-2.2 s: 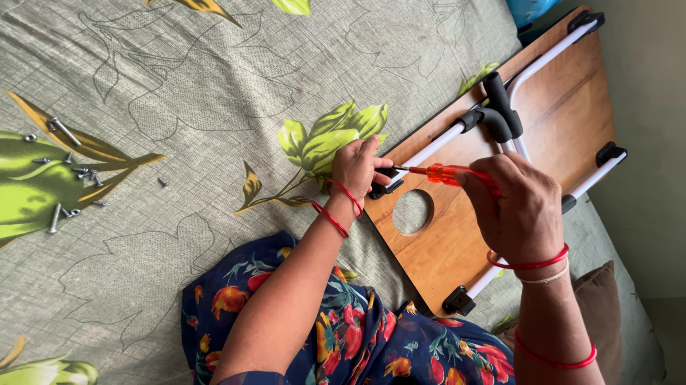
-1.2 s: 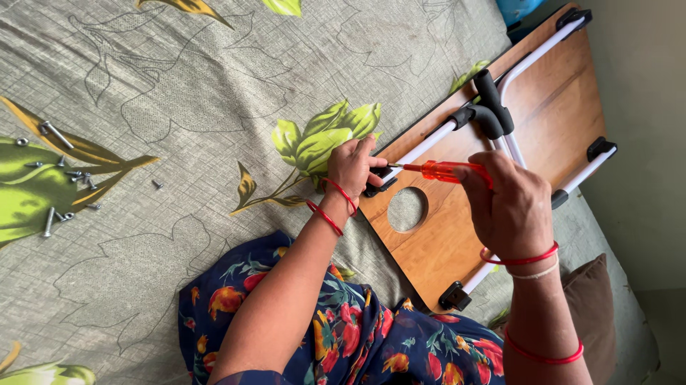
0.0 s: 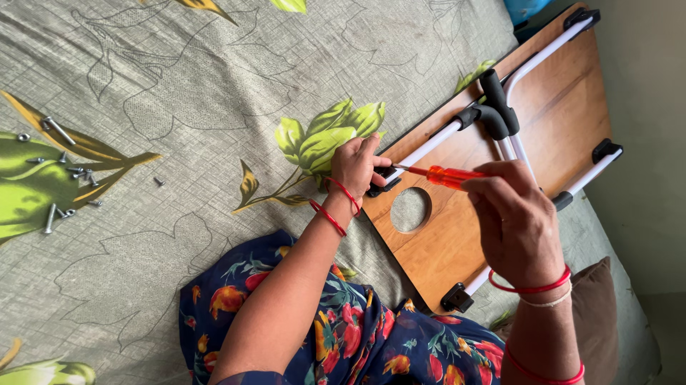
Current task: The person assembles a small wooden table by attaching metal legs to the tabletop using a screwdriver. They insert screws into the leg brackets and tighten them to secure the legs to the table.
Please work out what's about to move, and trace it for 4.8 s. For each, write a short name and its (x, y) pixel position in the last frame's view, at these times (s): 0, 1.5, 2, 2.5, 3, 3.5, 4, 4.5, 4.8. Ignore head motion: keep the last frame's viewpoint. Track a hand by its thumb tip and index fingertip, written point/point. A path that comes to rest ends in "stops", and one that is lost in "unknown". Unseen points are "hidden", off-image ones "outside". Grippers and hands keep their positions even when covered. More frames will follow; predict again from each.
right hand: (473, 193)/(469, 184) (468, 182)/(491, 171) (465, 191)/(475, 171) (469, 180)/(474, 182) (466, 184)/(467, 182) (494, 172)/(471, 171) (485, 148)/(471, 158) (464, 187)/(466, 181) (466, 182)/(479, 163)

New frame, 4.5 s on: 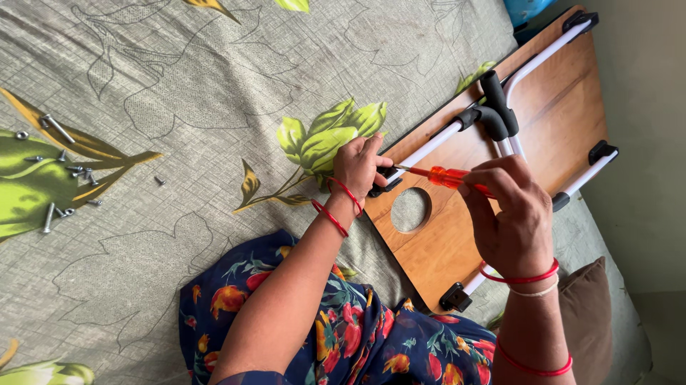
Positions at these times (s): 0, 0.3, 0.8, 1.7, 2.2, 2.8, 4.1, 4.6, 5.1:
left hand: (378, 132)/(385, 145) (377, 132)/(385, 145) (378, 132)/(386, 146) (379, 132)/(385, 145) (378, 133)/(385, 146) (374, 134)/(382, 148) (390, 134)/(381, 139) (390, 132)/(372, 133) (386, 130)/(373, 134)
right hand: (466, 186)/(467, 180) (468, 182)/(480, 162) (474, 174)/(482, 171) (472, 176)/(491, 167) (473, 177)/(481, 170) (499, 178)/(499, 171) (479, 182)/(485, 173) (483, 173)/(501, 165) (483, 171)/(501, 164)

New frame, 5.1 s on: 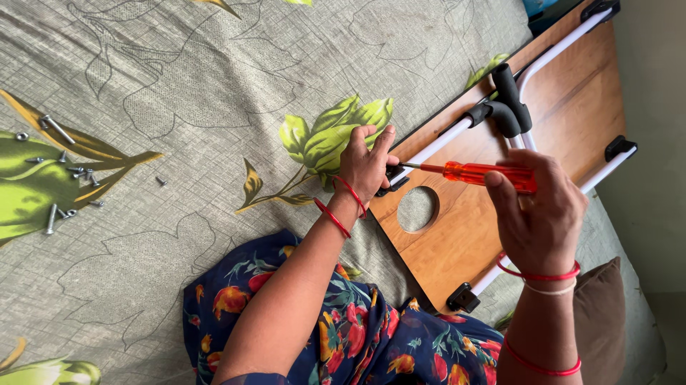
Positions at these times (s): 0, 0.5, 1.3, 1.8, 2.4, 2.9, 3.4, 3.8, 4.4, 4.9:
red-orange screwdriver: (467, 173) (464, 175) (466, 178) (465, 177) (483, 171) (489, 175) (438, 199) (415, 185) (456, 213) (490, 224)
small wooden folding table: (504, 153) (504, 153) (504, 153) (504, 153) (504, 153) (504, 153) (504, 153) (504, 153) (504, 153) (484, 154)
left hand: (391, 127)/(378, 131) (391, 127)/(379, 132) (390, 126)/(379, 133) (391, 126)/(383, 137) (377, 128)/(379, 140) (381, 126)/(383, 147) (250, 118)/(261, 146) (81, 153)/(114, 153) (382, 136)/(366, 127) (441, 117)/(410, 113)
right hand: (491, 171)/(510, 164) (490, 179)/(498, 176) (487, 179)/(503, 175) (485, 182)/(498, 178) (515, 178)/(535, 169) (532, 188)/(557, 186) (492, 213)/(500, 207) (447, 209)/(442, 213) (441, 226)/(445, 219) (476, 227)/(475, 219)

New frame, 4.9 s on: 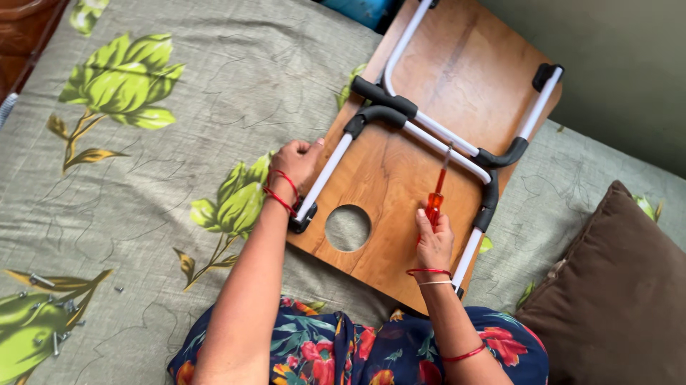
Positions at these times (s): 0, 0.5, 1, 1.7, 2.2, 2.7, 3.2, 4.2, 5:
red-orange screwdriver: (435, 201) (425, 203) (391, 208) (503, 235) (680, 309) (633, 285) (603, 234) (624, 274) outside
small wooden folding table: (429, 139) (430, 148) (399, 141) (338, 147) (362, 138) (356, 136) (260, 166) (189, 154) (200, 148)
left hand: (323, 143)/(309, 152) (353, 162)/(355, 173) (359, 231)/(341, 246) (412, 259)/(399, 263) (497, 280)/(452, 283) (368, 211)/(417, 186) (229, 277)/(269, 237) (466, 306)/(484, 221) (500, 309)/(506, 222)
right hand: (421, 211)/(422, 204) (410, 214)/(435, 190) (378, 231)/(395, 200) (504, 267)/(491, 240) (647, 313)/outside (624, 285)/(649, 284) (599, 239)/(625, 220) (653, 294)/(676, 297) outside

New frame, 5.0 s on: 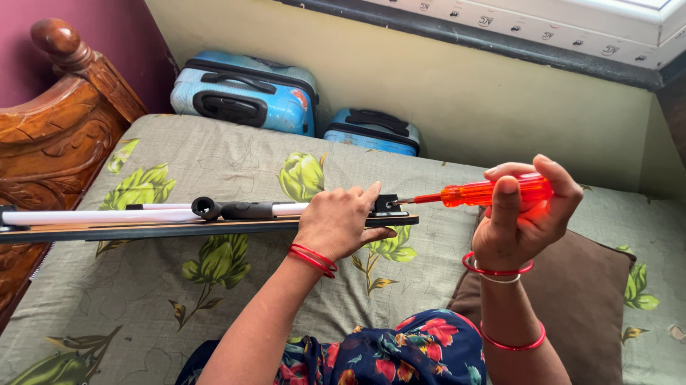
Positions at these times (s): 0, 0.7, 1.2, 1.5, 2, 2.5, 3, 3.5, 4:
red-orange screwdriver: (474, 194) (471, 193) (467, 190) (470, 190) (470, 190) (469, 187) (466, 178) (459, 173) (454, 149)
right hand: (509, 183)/(534, 168) (501, 178)/(525, 162) (492, 174)/(519, 157) (496, 176)/(522, 158) (496, 175)/(520, 157) (496, 173)/(519, 153) (491, 162)/(511, 136) (476, 158)/(486, 131) (475, 118)/(484, 97)

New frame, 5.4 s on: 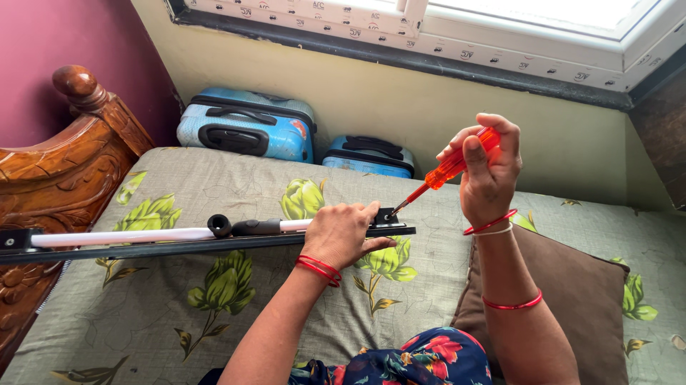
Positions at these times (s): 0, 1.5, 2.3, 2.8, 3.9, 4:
red-orange screwdriver: (446, 169) (394, 195) (416, 203) (417, 202) (428, 208) (435, 216)
left hand: (397, 247)/(373, 207) (396, 235)/(375, 206) (383, 235)/(381, 202) (387, 237)/(379, 205) (386, 246)/(377, 187) (384, 257)/(392, 188)
right hand: (473, 140)/(478, 119) (387, 159)/(381, 173) (424, 193)/(420, 184) (415, 187)/(431, 182) (439, 203)/(439, 194) (429, 199)/(436, 179)

